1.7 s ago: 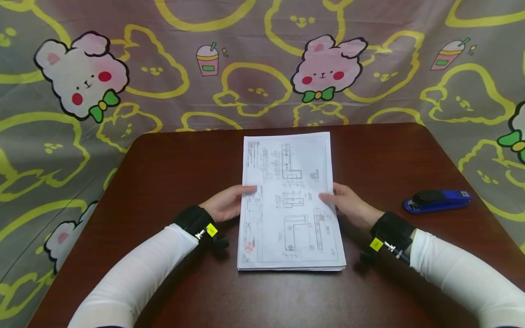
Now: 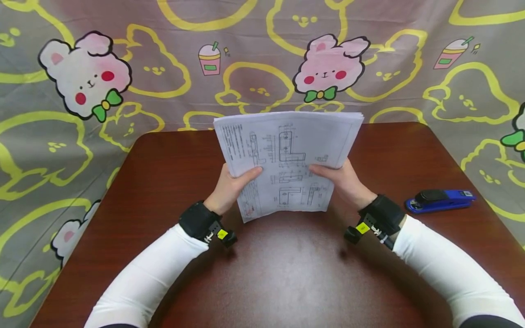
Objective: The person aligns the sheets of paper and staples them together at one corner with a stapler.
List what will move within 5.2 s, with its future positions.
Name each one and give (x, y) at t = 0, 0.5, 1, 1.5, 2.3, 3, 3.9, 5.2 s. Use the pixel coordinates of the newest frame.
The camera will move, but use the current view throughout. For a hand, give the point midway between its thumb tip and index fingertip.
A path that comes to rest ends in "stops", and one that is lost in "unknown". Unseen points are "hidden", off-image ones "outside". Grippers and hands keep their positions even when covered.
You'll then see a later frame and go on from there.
stack of printed paper sheets: (286, 166) (288, 162) (288, 163) (287, 179) (289, 217) (286, 220) (277, 224) (272, 226)
left hand: (252, 162) (253, 159) (254, 164) (255, 171) (251, 187) (250, 180) (245, 179) (241, 181)
right hand: (297, 158) (298, 157) (297, 159) (294, 167) (292, 201) (289, 204) (298, 191) (411, 204)

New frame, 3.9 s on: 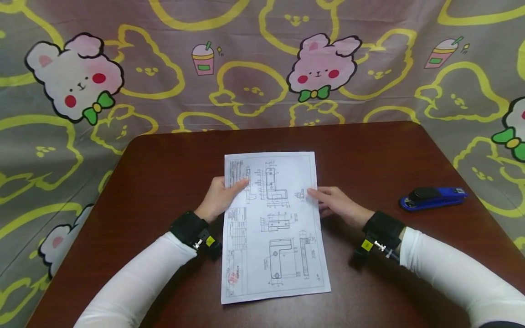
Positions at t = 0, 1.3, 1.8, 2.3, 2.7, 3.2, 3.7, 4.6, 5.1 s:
blue and black stapler: (433, 198) (429, 197) (429, 198) (429, 198) (422, 181) (400, 168) (366, 163) (339, 177) (335, 180)
right hand: (294, 191) (405, 201) (410, 203) (408, 200) (400, 182) (376, 159) (347, 149) (313, 169) (308, 174)

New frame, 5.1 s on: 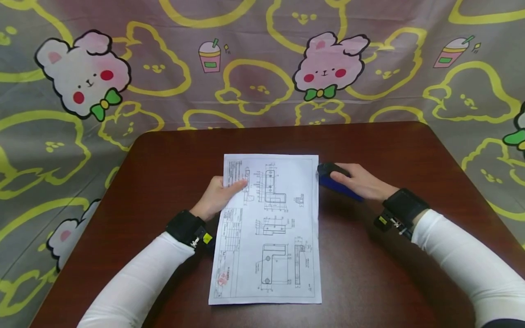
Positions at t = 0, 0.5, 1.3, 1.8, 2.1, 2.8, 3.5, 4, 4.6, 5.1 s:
stack of printed paper sheets: (268, 227) (268, 232) (269, 238) (277, 243) (281, 244) stops
left hand: (239, 181) (242, 185) (243, 190) (247, 196) (249, 198) (249, 202) (294, 178) (304, 181) stops
right hand: (313, 173) (314, 172) (311, 172) (312, 174) (312, 177) (309, 184) stops

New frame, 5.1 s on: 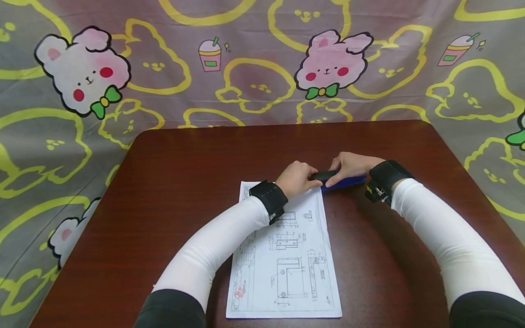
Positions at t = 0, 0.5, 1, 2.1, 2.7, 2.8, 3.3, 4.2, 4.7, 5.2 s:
left hand: (308, 180) (306, 177) (306, 176) (278, 160) (270, 172) (269, 177) (257, 179) (232, 202) (243, 211) (243, 213)
right hand: (313, 183) (304, 145) (304, 148) (285, 158) stops

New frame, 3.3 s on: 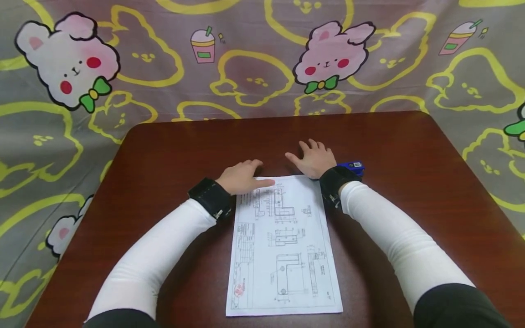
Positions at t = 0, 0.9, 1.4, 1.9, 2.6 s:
left hand: (255, 174) (229, 198) (241, 208) (241, 210) unknown

